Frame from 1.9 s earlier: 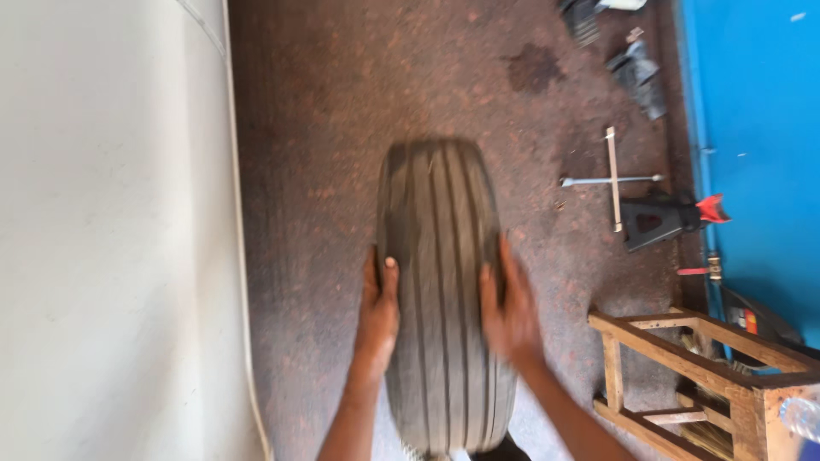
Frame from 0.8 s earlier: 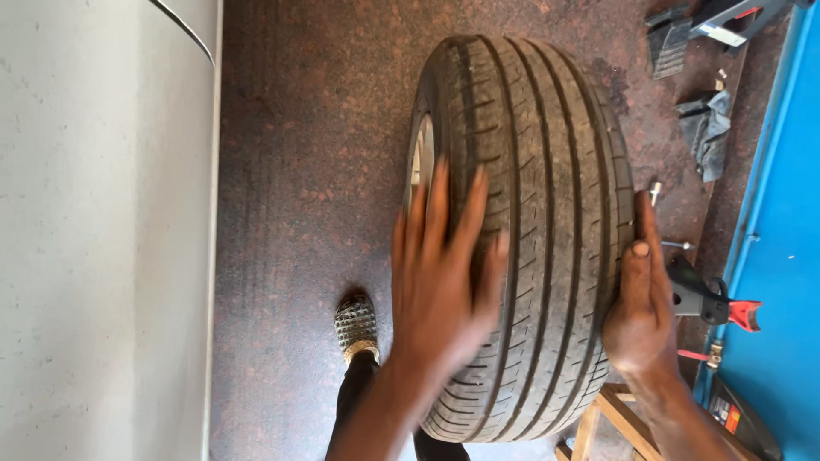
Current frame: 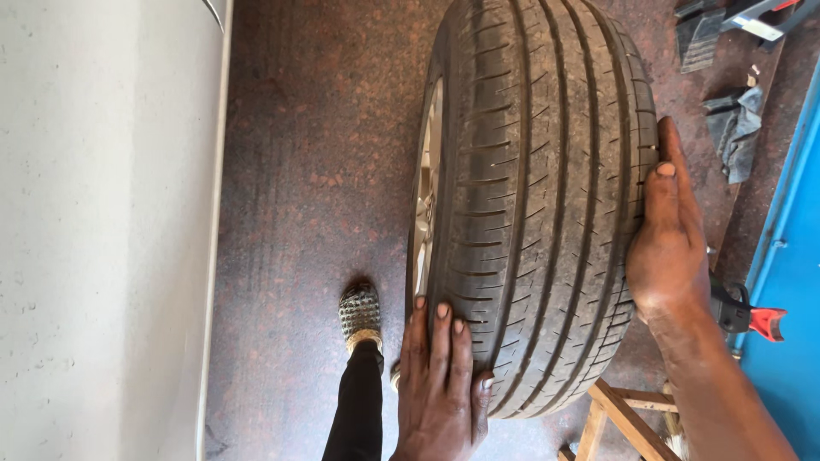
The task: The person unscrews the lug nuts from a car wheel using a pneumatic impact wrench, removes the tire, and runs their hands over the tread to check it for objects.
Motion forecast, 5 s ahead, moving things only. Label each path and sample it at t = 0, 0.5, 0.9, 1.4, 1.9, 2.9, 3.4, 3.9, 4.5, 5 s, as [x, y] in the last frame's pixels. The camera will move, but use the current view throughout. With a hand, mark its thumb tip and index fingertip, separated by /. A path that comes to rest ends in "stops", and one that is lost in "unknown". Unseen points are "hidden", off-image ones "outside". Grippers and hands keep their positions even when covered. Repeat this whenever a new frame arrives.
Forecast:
Yokohama tire on silver alloy wheel: [532, 199] [509, 209] [514, 206] [516, 242] [509, 252] [534, 274] [521, 277] [513, 265] [531, 48] outside
left hand: [482, 368]/[458, 319] [460, 285]/[413, 225] [449, 291]/[402, 228] [454, 280]/[417, 215] [458, 273]/[418, 209] [492, 336]/[440, 266] [465, 343]/[420, 280] [447, 300]/[406, 247] [468, 109]/[411, 69] outside
right hand: [670, 161]/[669, 125] [557, 346]/[608, 290] [548, 305]/[608, 230] [557, 340]/[604, 257] [521, 360]/[600, 290] [579, 352]/[660, 293] [549, 319]/[634, 244] [559, 195]/[615, 138] [603, 66]/[644, 20] outside

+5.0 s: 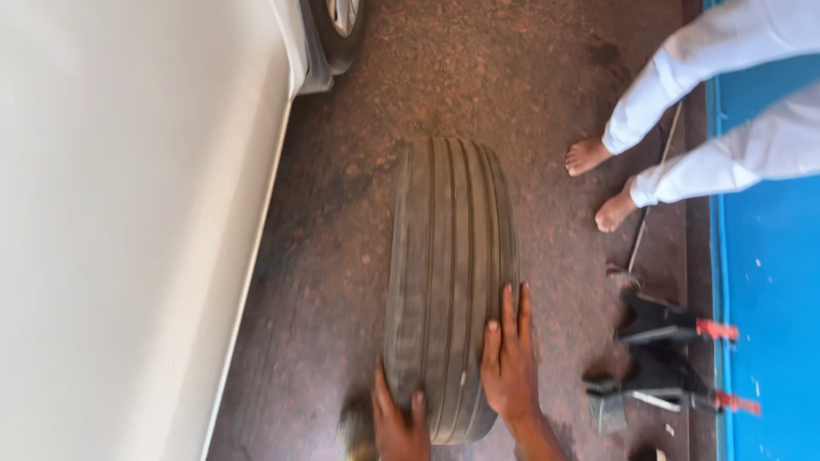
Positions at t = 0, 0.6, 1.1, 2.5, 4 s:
Yokohama tire on silver alloy wheel: [451, 289] [471, 66] outside outside outside
left hand: [416, 389]/[374, 365] outside outside outside outside
right hand: [495, 320]/[510, 285] [507, 95]/[524, 79] outside outside outside

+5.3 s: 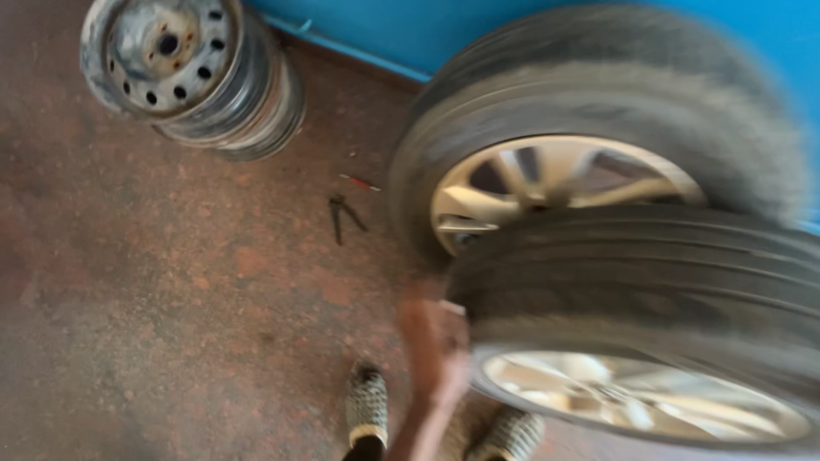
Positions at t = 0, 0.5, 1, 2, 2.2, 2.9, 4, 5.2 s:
red-handled valve core tool: [361, 183] hidden hidden [650, 429] [654, 432] [645, 427] [692, 391] [716, 385]
left hand: [450, 312]/[440, 280] [372, 189]/[369, 176] [356, 219]/[358, 209] [740, 377]/[749, 376] [737, 350]/[736, 345] [743, 353]/[743, 334] [735, 372]/[740, 370] [751, 352]/[724, 362]

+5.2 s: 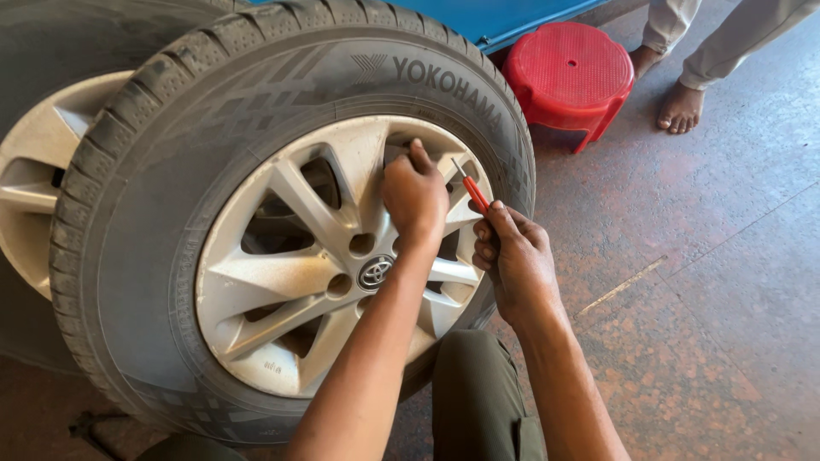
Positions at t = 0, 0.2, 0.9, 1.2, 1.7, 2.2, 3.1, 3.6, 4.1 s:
red-handled valve core tool: [474, 192] [476, 188] [471, 173] [467, 171] [442, 173] [437, 173] [427, 167] stops
left hand: [417, 139]/[429, 166] [407, 147]/[433, 158] [421, 145]/[432, 152] [424, 155]/[438, 149] [418, 160]/[435, 154] [417, 154]/[433, 151] [418, 152]/[432, 156] [419, 156]/[435, 157] [421, 159]/[436, 158]
right hand: [496, 202]/[472, 208] [501, 201]/[478, 206] [488, 191]/[475, 185] [485, 186]/[470, 182] [454, 189]/[456, 181] [450, 188]/[451, 184] [444, 171]/[424, 180] [441, 172]/[430, 181] [438, 171]/[423, 190]

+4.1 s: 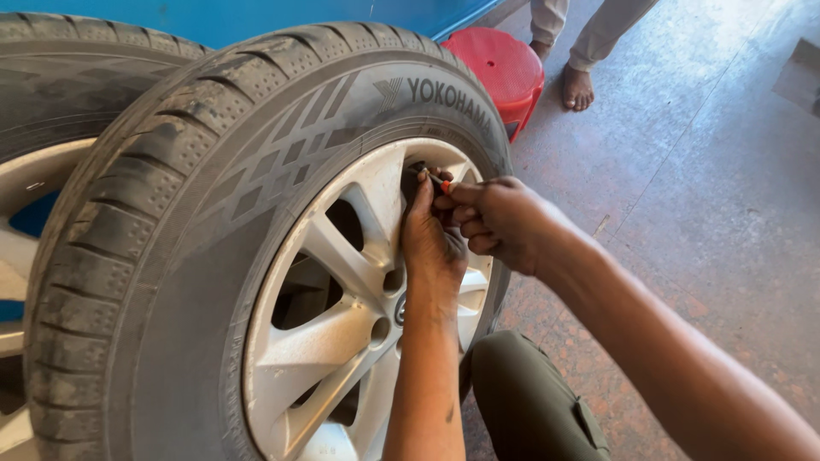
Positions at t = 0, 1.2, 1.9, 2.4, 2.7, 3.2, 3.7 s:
right hand: [453, 186]/[444, 208] [463, 204]/[474, 188] [463, 197]/[462, 199] [469, 200]/[466, 193] [466, 197]/[470, 191] [465, 203]/[471, 186] [463, 201]/[468, 183]

